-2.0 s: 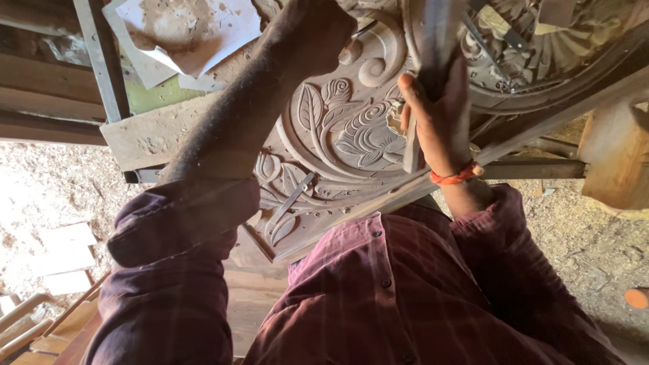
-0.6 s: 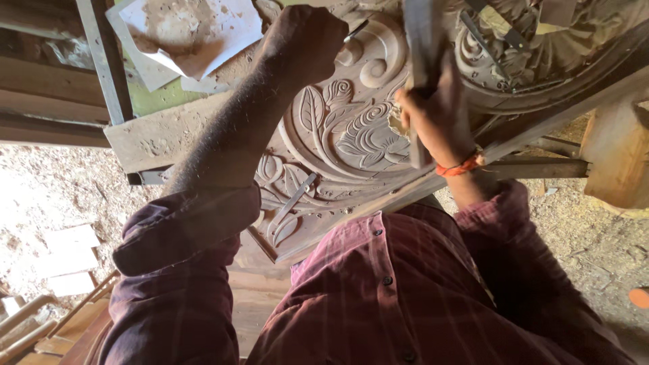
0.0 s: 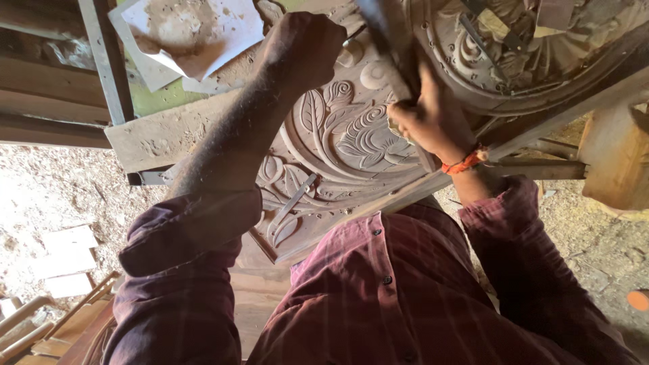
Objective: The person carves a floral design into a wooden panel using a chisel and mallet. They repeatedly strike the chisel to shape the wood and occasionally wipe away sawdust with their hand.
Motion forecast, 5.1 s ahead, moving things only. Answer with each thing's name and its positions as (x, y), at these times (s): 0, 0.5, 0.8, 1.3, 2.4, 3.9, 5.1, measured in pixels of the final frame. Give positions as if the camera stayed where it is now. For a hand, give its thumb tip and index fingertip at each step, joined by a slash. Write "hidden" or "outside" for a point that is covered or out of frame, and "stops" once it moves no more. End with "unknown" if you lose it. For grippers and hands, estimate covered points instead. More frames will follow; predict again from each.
wooden stick mallet: (398, 63) (422, 58) (417, 59) (395, 61) (388, 55) (392, 51) (413, 40)
thin dark carving chisel: (352, 33) (347, 32) (345, 38) (343, 37) (336, 41) (329, 41) (326, 37)
left hand: (321, 57)/(330, 48) (320, 65)/(326, 50) (317, 62)/(322, 52) (319, 68)/(324, 52) (321, 62)/(324, 50) (321, 59)/(320, 54) (325, 82)/(311, 62)
right hand: (389, 108)/(411, 41) (403, 86)/(432, 31) (397, 93)/(420, 33) (387, 97)/(400, 49) (397, 98)/(409, 27) (400, 83)/(401, 14) (392, 53)/outside

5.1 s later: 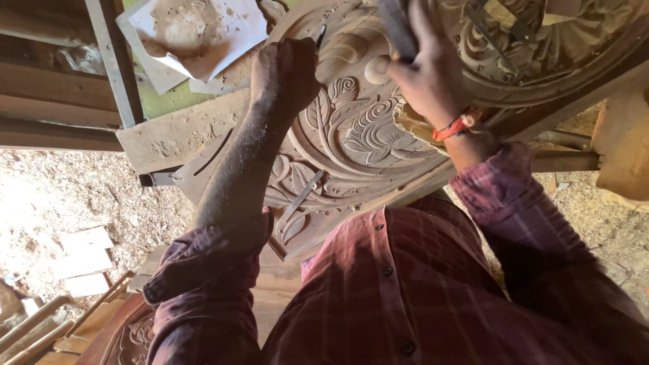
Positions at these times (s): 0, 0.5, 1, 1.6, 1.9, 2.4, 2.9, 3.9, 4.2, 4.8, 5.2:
wooden stick mallet: (406, 41) (370, 42) (393, 39) (433, 54) (454, 55) (502, 24) (410, 26) (231, 131) (227, 130) (214, 134) (209, 132)
thin dark carving chisel: (319, 40) (311, 45) (292, 64) (286, 156) (292, 174) (296, 132) (291, 100) hidden hidden (287, 89) (285, 92)
left hand: (319, 84)/(305, 64) (303, 69)/(305, 64) (290, 85)/(285, 84) (288, 164)/(284, 161) (287, 177)/(284, 175) (285, 144)/(284, 139) (289, 97)/(282, 102) (290, 90)/(289, 100) (299, 89)/(285, 103) (294, 86)/(289, 94) (295, 89)/(283, 95)
right hand: (385, 54)/outside (379, 83)/(371, 9) (392, 77)/(396, 2) (430, 99)/(428, 39) (457, 97)/(448, 38) (507, 81)/(483, 23) (425, 98)/(387, 13) (227, 121)/(204, 146) (233, 110)/(200, 137) (232, 114)/(185, 136) (222, 106)/(179, 133)

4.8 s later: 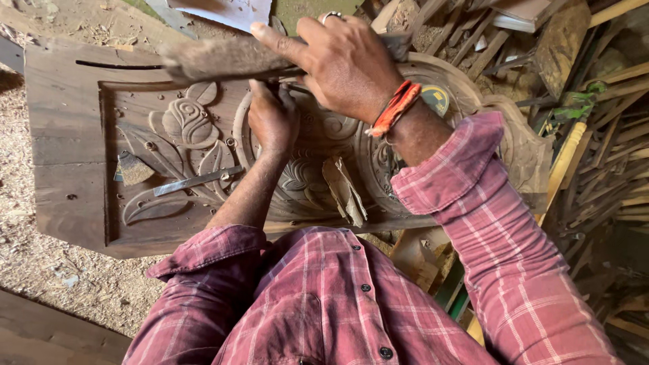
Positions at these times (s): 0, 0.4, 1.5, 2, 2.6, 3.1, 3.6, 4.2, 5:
wooden stick mallet: (279, 57) (278, 51) (305, 53) (318, 50) (337, 54) (327, 29) (348, 56) (357, 35) (372, 62)
thin dark carving chisel: (276, 87) (276, 87) (282, 86) (283, 83) (299, 84) (296, 74) (305, 84) (310, 81) (317, 89)
left hand: (284, 91)/(271, 91) (287, 94)/(271, 87) (290, 89)/(279, 85) (290, 83)/(282, 73) (300, 80)/(291, 76) (300, 80)/(289, 68) (305, 80)/(294, 70) (309, 77)/(302, 65) (316, 75)/(312, 68)
right hand: (308, 65)/(261, 28) (310, 52)/(260, 20) (330, 55)/(285, 15) (332, 76)/(301, 20) (348, 77)/(313, 21) (344, 65)/(327, 2) (361, 83)/(337, 20) (360, 60)/outside (377, 95)/(370, 27)

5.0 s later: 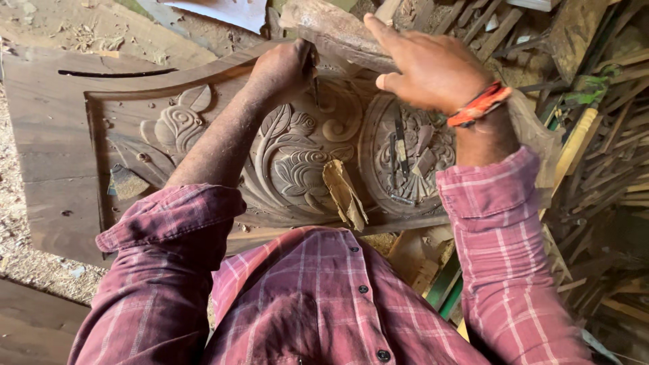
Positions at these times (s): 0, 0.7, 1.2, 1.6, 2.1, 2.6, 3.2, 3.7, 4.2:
wooden stick mallet: (370, 49) (392, 80) (414, 175) (388, 191) (382, 188) (381, 182) (394, 183) (389, 185) (389, 185)
thin dark carving chisel: (313, 77) (324, 86) (322, 86) (293, 85) (260, 191) (284, 201) (220, 149) (181, 145) (174, 164)
left hand: (311, 62)/(307, 55) (321, 69)/(325, 64) (332, 75)/(323, 70) (305, 79)/(300, 74) (267, 184)/(263, 181) (296, 198)/(292, 194) (230, 163)/(220, 158) (182, 162)/(173, 153) (163, 186)/(160, 172)
right hand: (377, 85)/(368, 9) (396, 123)/(406, 55) (405, 200)/(420, 168) (381, 212)/(404, 185) (372, 207)/(403, 184) (375, 204)/(396, 181) (392, 199)/(419, 180) (413, 185)/(419, 172) (405, 126)/(409, 132)

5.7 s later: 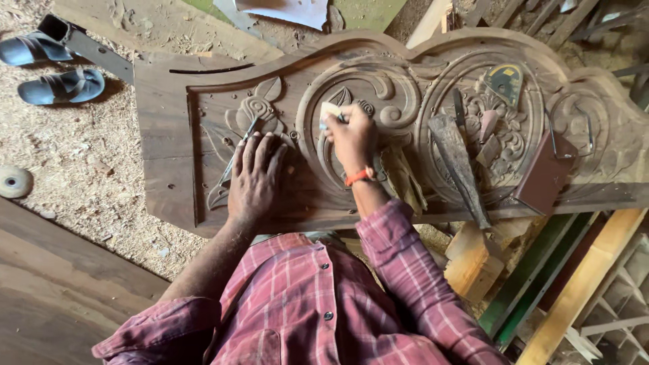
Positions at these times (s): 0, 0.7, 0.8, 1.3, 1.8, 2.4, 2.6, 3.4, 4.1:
small tan and blue sandpaper piece: (330, 114) (318, 129) (320, 143) (320, 121) (364, 88) (361, 81) (359, 81) (318, 107) (387, 92)
right hand: (326, 114)/(332, 114) (321, 129)/(318, 124) (320, 144)/(319, 137) (317, 125)/(322, 119) (373, 79)/(370, 81) (364, 79)/(368, 80) (369, 75)/(373, 76) (319, 109)/(323, 104) (386, 91)/(384, 80)

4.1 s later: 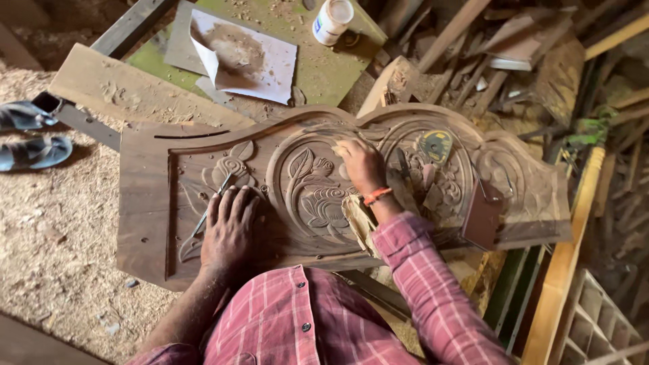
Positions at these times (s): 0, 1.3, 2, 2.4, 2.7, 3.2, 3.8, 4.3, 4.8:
thin dark carving chisel: (214, 201) (214, 201) (214, 201) (214, 201) (214, 201) (214, 201) (214, 201) (209, 198) (226, 184)
small tan and blue sandpaper piece: (341, 150) (324, 139) (334, 146) (351, 152) (342, 158) (379, 196) (383, 216) (376, 224) (376, 224)
left hand: (260, 219)/(253, 195) (265, 226)/(260, 206) (264, 222)/(259, 201) (263, 221)/(258, 201) (264, 220)/(256, 200) (263, 218)/(258, 198) (206, 175)/(207, 167) (208, 211)/(196, 220) (246, 192)/(238, 194)
right hand: (340, 150)/(338, 141) (327, 144)/(321, 142) (337, 143)/(332, 141) (347, 153)/(347, 140) (345, 159)/(343, 151) (382, 196)/(384, 182) (381, 215)/(386, 203) (390, 221)/(396, 211) (400, 236)/(419, 220)

